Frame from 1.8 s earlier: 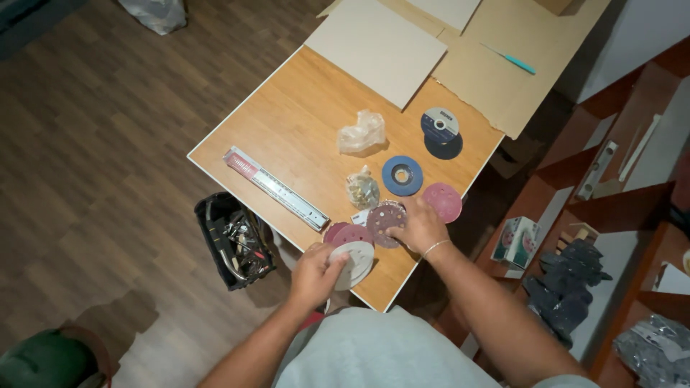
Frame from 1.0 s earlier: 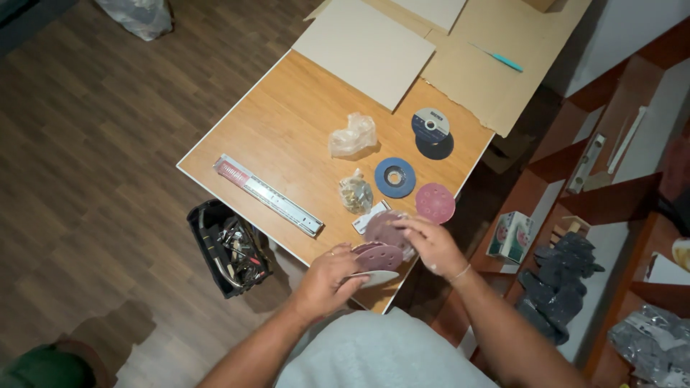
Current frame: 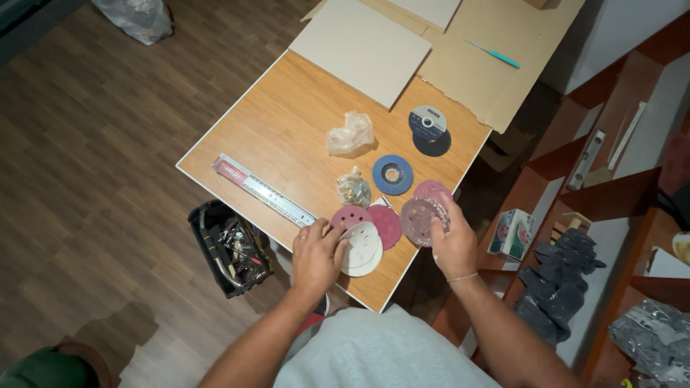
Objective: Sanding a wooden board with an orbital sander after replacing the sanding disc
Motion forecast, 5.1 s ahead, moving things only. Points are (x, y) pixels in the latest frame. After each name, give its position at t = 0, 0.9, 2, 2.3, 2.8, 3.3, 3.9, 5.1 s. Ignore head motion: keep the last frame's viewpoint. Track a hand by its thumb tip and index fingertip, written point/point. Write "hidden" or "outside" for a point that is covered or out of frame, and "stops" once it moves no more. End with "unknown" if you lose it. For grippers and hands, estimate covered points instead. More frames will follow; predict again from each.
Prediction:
maroon sanding disc with white back: (357, 246) (350, 229) (329, 261) (333, 254) (332, 256) (338, 310) (345, 310) (353, 288)
worn dusty purple sanding disc: (424, 221) (388, 288) (410, 220) (416, 218) (411, 215) (371, 245) (376, 246) (394, 250)
left hand: (346, 242)/(342, 228) (334, 230)/(336, 230) (317, 235)/(318, 241) (311, 233)/(317, 237) (312, 233)/(314, 245) (352, 259)/(361, 257) (360, 256)/(357, 274) (327, 297)/(322, 297)
right hand: (433, 217)/(440, 191) (384, 269)/(368, 252) (436, 215)/(426, 223) (439, 215)/(430, 224) (435, 217)/(425, 223) (386, 247)/(390, 234) (370, 246)/(381, 231) (403, 238)/(401, 220)

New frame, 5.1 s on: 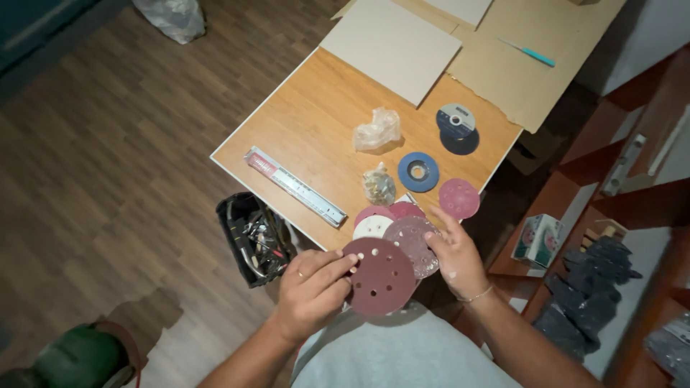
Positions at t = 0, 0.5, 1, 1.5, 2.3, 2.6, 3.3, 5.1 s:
maroon sanding disc with white back: (377, 277) (381, 256) (323, 232) (303, 240) outside outside outside hidden
worn dusty purple sanding disc: (415, 246) (395, 289) (403, 261) (392, 247) (389, 253) (389, 253) hidden hidden
left hand: (352, 284)/(346, 284) (340, 250)/(347, 238) (302, 225)/(317, 230) (274, 237)/(282, 264) (436, 384)/(415, 385) outside outside unknown
right hand: (426, 233)/(423, 215) (402, 251)/(398, 258) (408, 257)/(399, 248) (404, 251)/(419, 220) outside outside outside unknown

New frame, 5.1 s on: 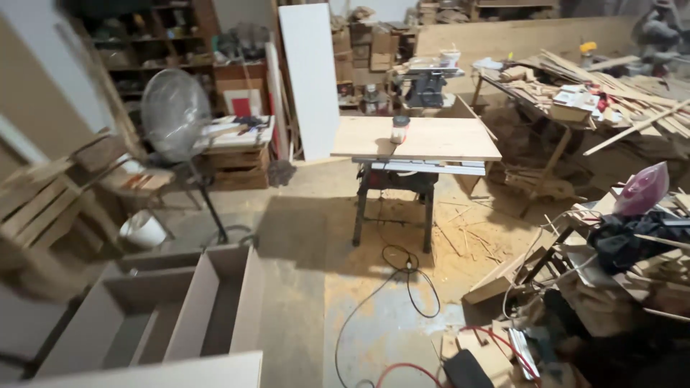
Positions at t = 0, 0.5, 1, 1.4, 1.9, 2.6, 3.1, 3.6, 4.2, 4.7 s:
maroon sanding disc with white back: hidden hidden (361, 172) (383, 138) (397, 115) (402, 116) stops

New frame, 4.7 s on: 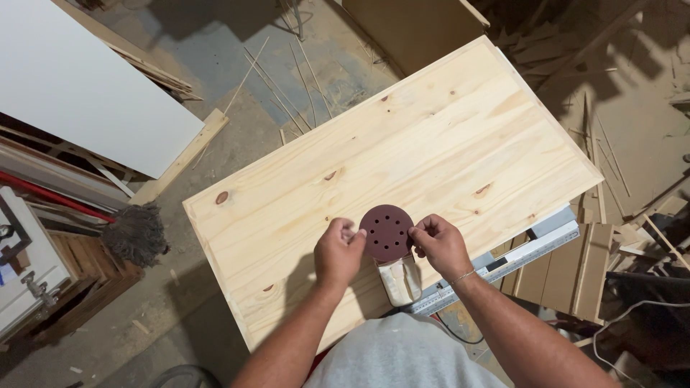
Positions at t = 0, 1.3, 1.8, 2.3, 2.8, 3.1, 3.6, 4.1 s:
maroon sanding disc with white back: (386, 233) (405, 235) (403, 232) (399, 233) (390, 232) (388, 242) (307, 215) (309, 251)
orbital sander: (395, 265) (399, 262) (399, 258) (399, 265) (400, 265) (397, 272) (398, 250) (386, 252)
left hand: (363, 234)/(357, 230) (420, 244)/(418, 209) (427, 254)/(410, 199) (408, 258)/(404, 210) (396, 242)/(378, 205) (385, 236)/(376, 219) (307, 222)/(305, 220) (379, 252)/(359, 224)
right hand: (410, 231)/(415, 233) (414, 242)/(405, 254) (416, 235)/(401, 249) (416, 238)/(403, 247) (416, 239)/(413, 233) (408, 246)/(414, 228) (407, 246)/(409, 223) (404, 251)/(402, 228)

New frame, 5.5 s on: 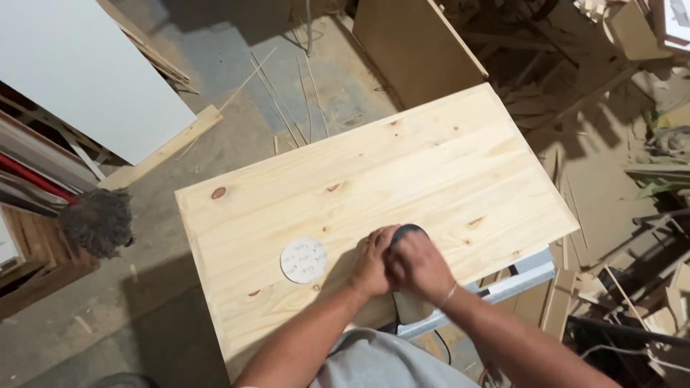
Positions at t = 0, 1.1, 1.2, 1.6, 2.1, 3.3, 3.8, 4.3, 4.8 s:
orbital sander: (408, 262) (402, 272) (405, 266) (408, 266) (408, 266) (405, 269) (402, 260) (400, 264) (392, 268)
left hand: (404, 279)/(398, 225) (401, 273)/(404, 222) (400, 272)/(403, 223) (403, 274)/(407, 228) (399, 274)/(405, 224) (396, 280)/(396, 232) (406, 280)/(391, 224) (402, 284)/(389, 228) (396, 286)/(378, 227)
right hand: (396, 249)/(401, 245) (396, 243)/(400, 245) (400, 252)/(405, 256) (404, 258)/(407, 261) (408, 260)/(413, 262) (399, 240)/(406, 240) (406, 261)/(427, 231) (414, 249)/(418, 234) (405, 262)/(410, 233)

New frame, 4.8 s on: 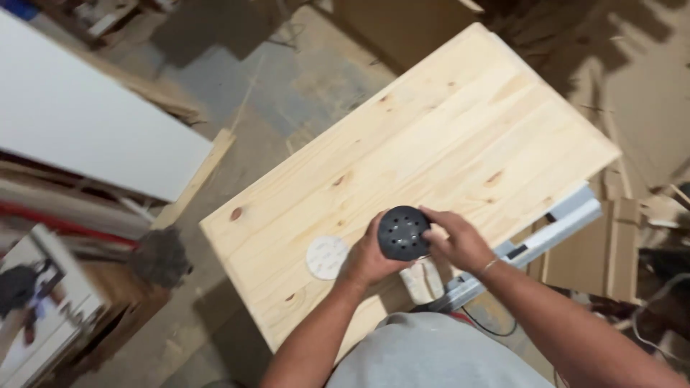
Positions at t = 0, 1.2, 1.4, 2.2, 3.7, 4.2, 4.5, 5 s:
maroon sanding disc with white back: (327, 258) (333, 250) (333, 250) (332, 256) (414, 229) (401, 230) stops
left hand: (414, 265)/(385, 210) (348, 254)/(329, 246) (345, 255)/(325, 235) (337, 264)/(325, 234) (404, 249)/(397, 236) (387, 234)/(377, 240) (386, 230)/(374, 243) (380, 229)/(375, 239)
right hand: (421, 237)/(421, 207) (448, 228)/(442, 220) (453, 230)/(446, 223) (425, 251)/(421, 249) (433, 228)/(440, 243) (425, 226)/(431, 239) stops

